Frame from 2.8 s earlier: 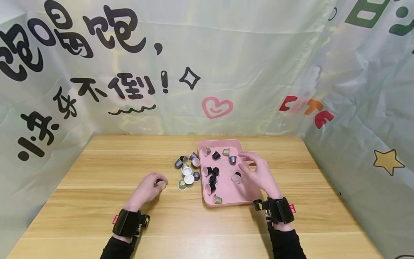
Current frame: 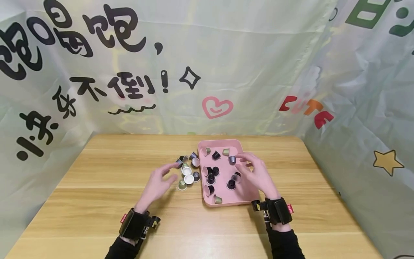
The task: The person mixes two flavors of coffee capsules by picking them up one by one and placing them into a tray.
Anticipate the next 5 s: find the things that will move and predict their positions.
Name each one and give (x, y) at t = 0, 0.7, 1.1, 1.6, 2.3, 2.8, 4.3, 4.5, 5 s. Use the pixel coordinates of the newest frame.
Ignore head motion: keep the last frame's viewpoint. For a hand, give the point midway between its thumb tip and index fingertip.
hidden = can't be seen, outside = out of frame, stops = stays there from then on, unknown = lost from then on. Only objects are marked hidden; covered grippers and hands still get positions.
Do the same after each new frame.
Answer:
green coffee capsule: (182, 185) (182, 185) (182, 185) (183, 185) (182, 188) (178, 190) (188, 180) (195, 180) (207, 179)
left hand: (181, 170) (183, 177) (185, 186) (185, 188) (185, 189) (183, 194) (195, 183) (202, 183) (213, 182)

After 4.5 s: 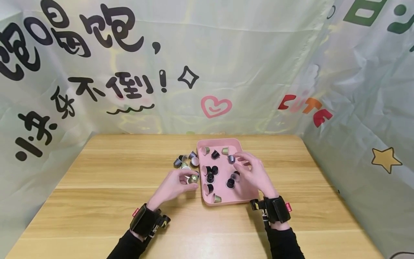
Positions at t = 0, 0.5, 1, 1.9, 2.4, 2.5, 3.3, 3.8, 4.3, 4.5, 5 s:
green coffee capsule: (193, 179) (205, 178) (217, 186) stops
left hand: (201, 182) (212, 182) (205, 179) (179, 174) stops
right hand: (237, 161) (238, 161) (239, 161) (213, 154) (201, 156) (199, 155) (195, 161) (195, 161) (197, 166) (198, 166) (193, 161)

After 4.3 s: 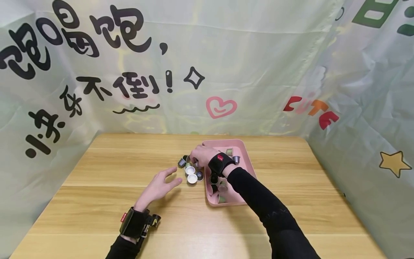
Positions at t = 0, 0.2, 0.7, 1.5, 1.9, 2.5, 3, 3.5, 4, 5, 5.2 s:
dark coffee capsule with silver lid: (197, 163) (197, 163) (195, 160) (208, 148) (222, 149) (228, 160) (228, 162) (222, 159) stops
right hand: (201, 166) (202, 166) (198, 161) (209, 149) (223, 149) (229, 160) (230, 163) (229, 158) (235, 159) (245, 158) (245, 158)

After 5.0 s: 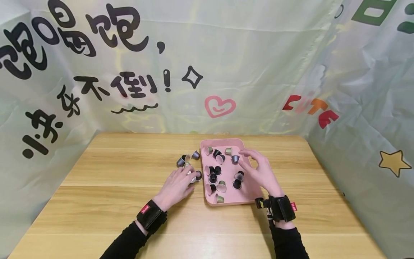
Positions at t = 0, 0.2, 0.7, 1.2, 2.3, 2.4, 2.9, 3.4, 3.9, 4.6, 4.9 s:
black coffee capsule with silver lid: (193, 179) (193, 179) (193, 181) (192, 186) (198, 183) (199, 181) (207, 175) (220, 173) (240, 175) stops
left hand: (200, 183) (199, 183) (197, 185) (198, 188) (204, 185) (205, 184) (214, 179) (222, 176) (203, 174) (182, 169) (181, 168)
right hand: (243, 158) (243, 158) (244, 158) (244, 158) (246, 158) (246, 158) (246, 157) (246, 157) (246, 158) (238, 161) (230, 160)

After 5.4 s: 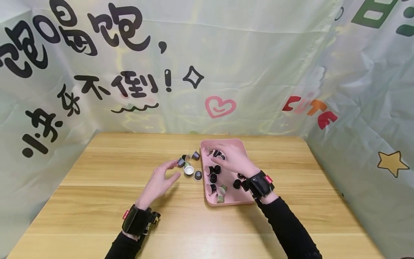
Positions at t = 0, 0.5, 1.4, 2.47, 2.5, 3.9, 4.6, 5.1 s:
purple-gray coffee capsule: (195, 155) (195, 155) (195, 155) (195, 156) (195, 156) (207, 139) (211, 153) (211, 158)
right hand: (212, 154) (203, 152) (196, 156) (200, 157) (200, 157) (208, 140) (213, 155) (213, 163)

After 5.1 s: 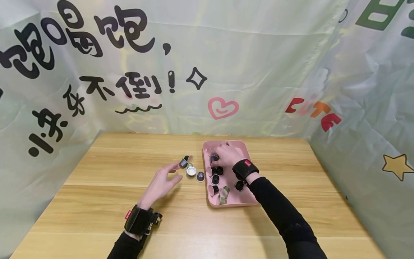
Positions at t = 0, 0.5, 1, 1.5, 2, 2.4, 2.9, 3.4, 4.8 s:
right hand: (216, 164) (216, 163) (220, 158) (227, 159) (232, 161) (237, 161) (243, 159) (245, 158) (247, 157)

